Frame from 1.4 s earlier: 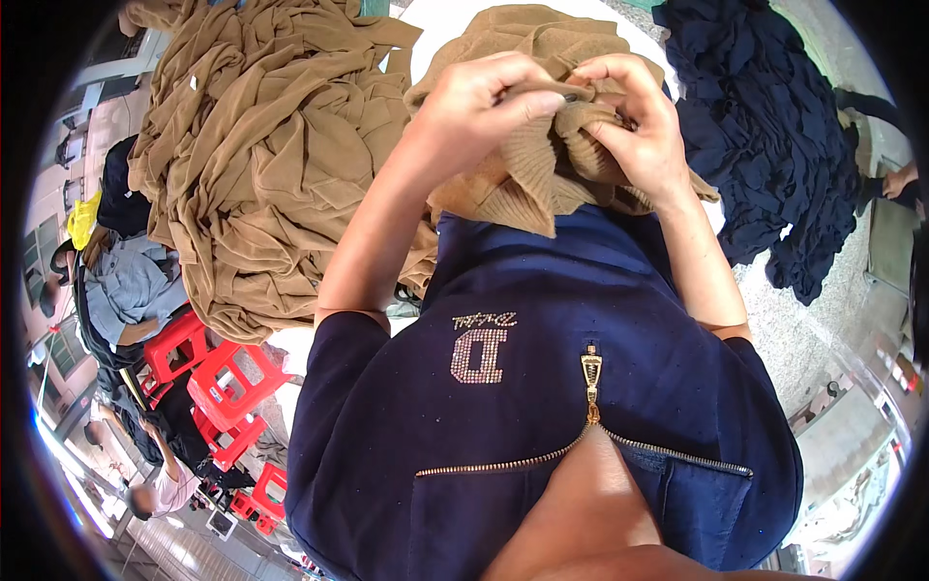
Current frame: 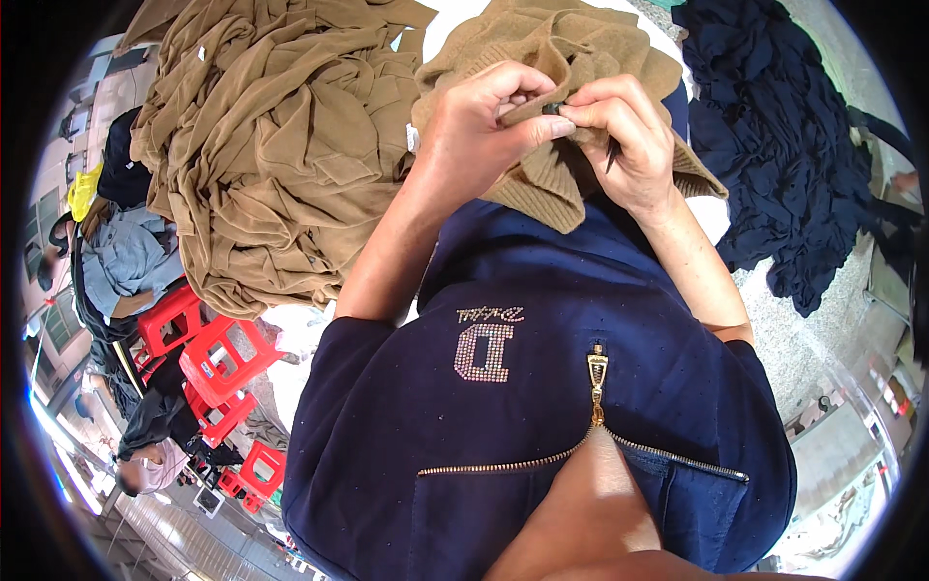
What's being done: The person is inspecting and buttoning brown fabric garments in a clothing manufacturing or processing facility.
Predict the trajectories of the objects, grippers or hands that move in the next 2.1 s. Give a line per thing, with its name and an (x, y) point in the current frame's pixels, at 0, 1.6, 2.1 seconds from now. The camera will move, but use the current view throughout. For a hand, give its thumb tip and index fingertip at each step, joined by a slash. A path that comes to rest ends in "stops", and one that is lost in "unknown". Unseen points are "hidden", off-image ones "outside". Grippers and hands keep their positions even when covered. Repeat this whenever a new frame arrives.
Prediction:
small black thread snips: (611, 151) (695, 117) hidden
left hand: (557, 124)/(547, 101) (510, 142)/(492, 88) (411, 120)/(414, 114)
right hand: (573, 127)/(574, 114) (683, 154)/(655, 135) unknown

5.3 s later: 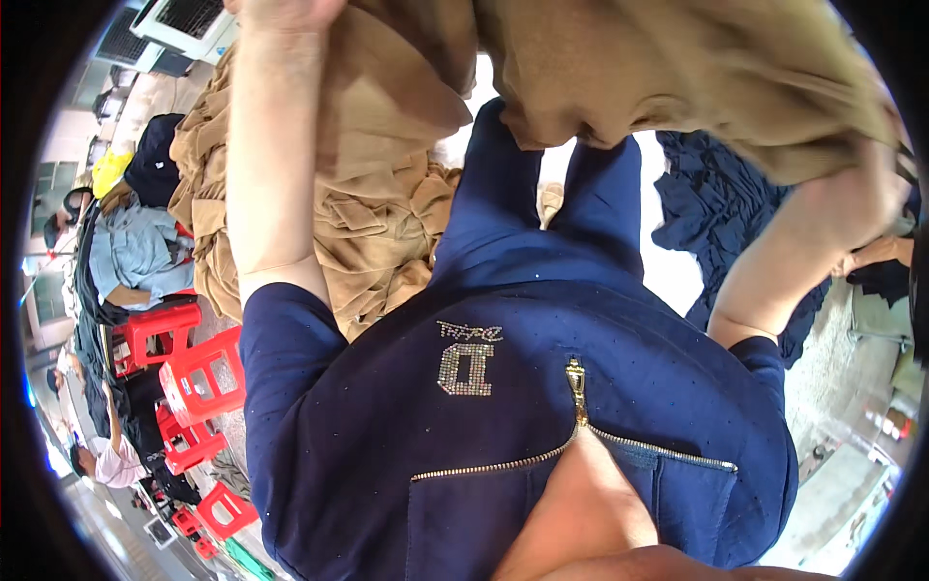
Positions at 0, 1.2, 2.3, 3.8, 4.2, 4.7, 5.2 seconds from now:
brown knit cardigan: (624, 73) (572, 162) (548, 157) (553, 156) (554, 161) (565, 168) (552, 162)
small black thread snips: hidden hidden (601, 182) hidden (676, 211) (659, 242) (680, 232)
right hand: (829, 105)/(836, 73) (693, 172)/(694, 159) (607, 195)/(616, 176) (578, 155)/(574, 150) (669, 210)/(666, 210) (655, 228)/(653, 223) (666, 230)/(668, 227)

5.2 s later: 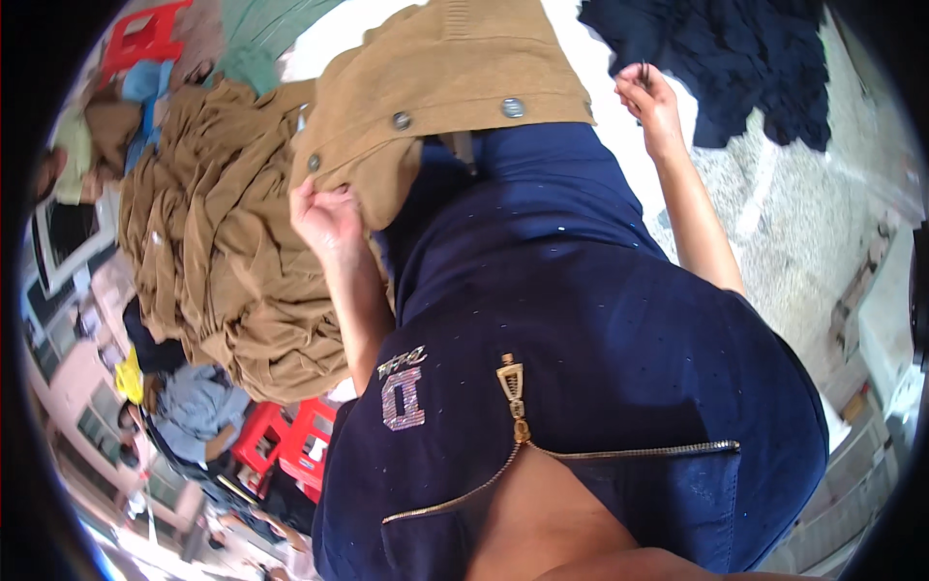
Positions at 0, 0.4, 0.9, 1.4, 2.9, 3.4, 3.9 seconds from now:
brown knit cardigan: (443, 84) (405, 110) (334, 205) (396, 132) outside (367, 50) (443, 198)
small black thread snips: (640, 76) (443, 105) (404, 110) (379, 114) hidden hidden (503, 111)
left hand: (305, 178)/(310, 162) (355, 153)/(365, 155) (379, 544)/(137, 309) (217, 501)/(102, 474) (315, 35)/(328, 27) (181, 386)/(155, 358) (452, 574)/outside
right hand: (622, 81)/(623, 75) (425, 119)/(407, 107) (370, 83)/(338, 56) (395, 120)/(369, 106) unknown

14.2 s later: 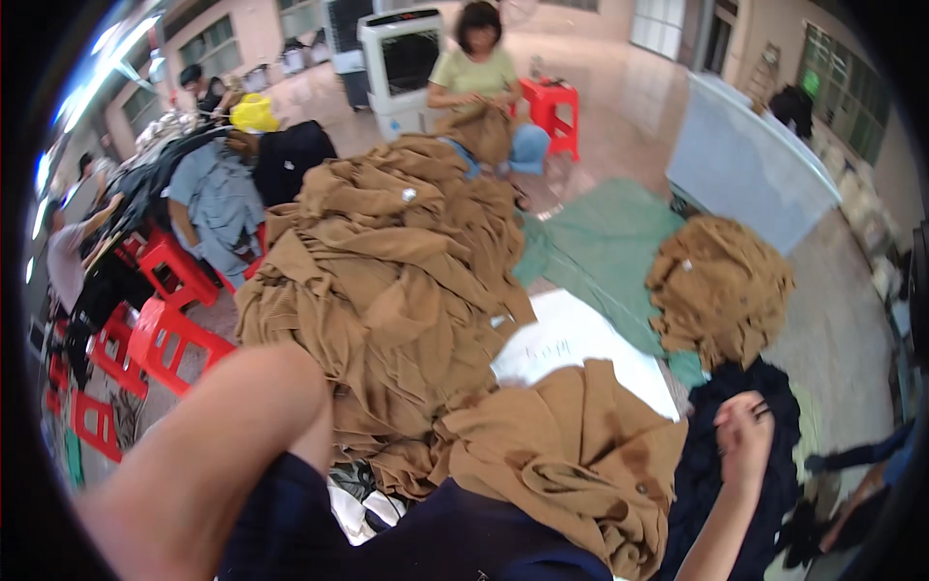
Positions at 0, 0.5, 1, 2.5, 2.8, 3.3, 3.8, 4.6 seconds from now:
brown knit cardigan: (566, 458) (568, 443) (575, 457) (590, 465) (627, 463) (627, 468) (613, 465) (593, 426)
small black thread snips: (758, 410) hidden hidden (652, 432) hidden hidden hidden hidden
right hand: (739, 401)/(732, 410) (640, 444)/(643, 444) (659, 461)/(660, 457) (629, 430)/(632, 424) (829, 362)/(829, 355) (866, 436)/(865, 432) unknown

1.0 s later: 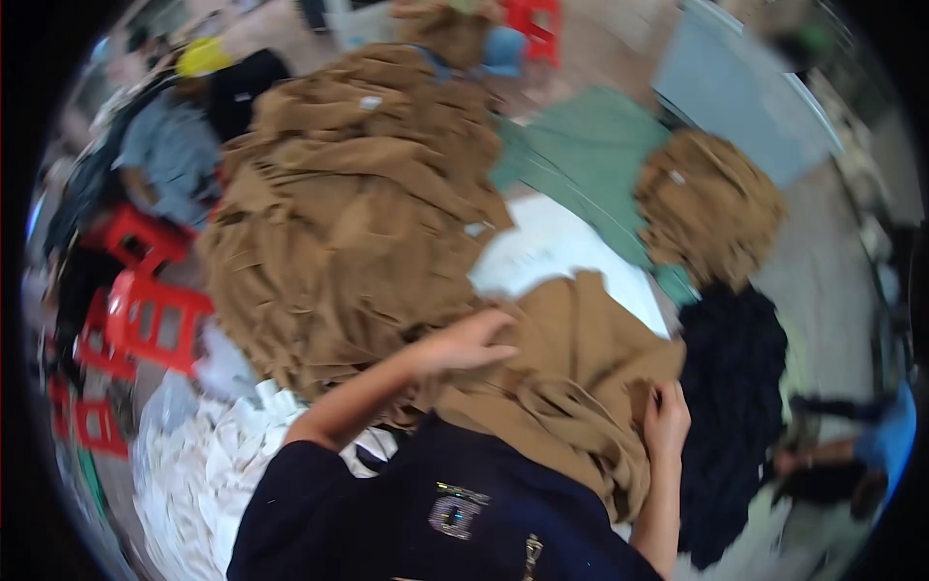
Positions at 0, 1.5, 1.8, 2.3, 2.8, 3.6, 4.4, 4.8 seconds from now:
brown knit cardigan: (566, 385) (584, 402) (622, 398) (622, 402) (607, 399) (588, 359) (576, 369) (560, 351)
left hand: (513, 353)/(512, 321) (574, 349)/(585, 337) (594, 402)/(589, 374) (506, 418)/(514, 397) (446, 307)/(454, 300) (551, 285)/(546, 280) (501, 349)/(509, 325) (516, 255)/(515, 260)
right hand: (654, 394)/(656, 390) (627, 363)/(629, 357) (839, 323)/(839, 315) (858, 408)/(857, 404) (854, 500)/(856, 498) (651, 418)/(665, 387) (613, 398)/(615, 383) (656, 360)/(660, 352)

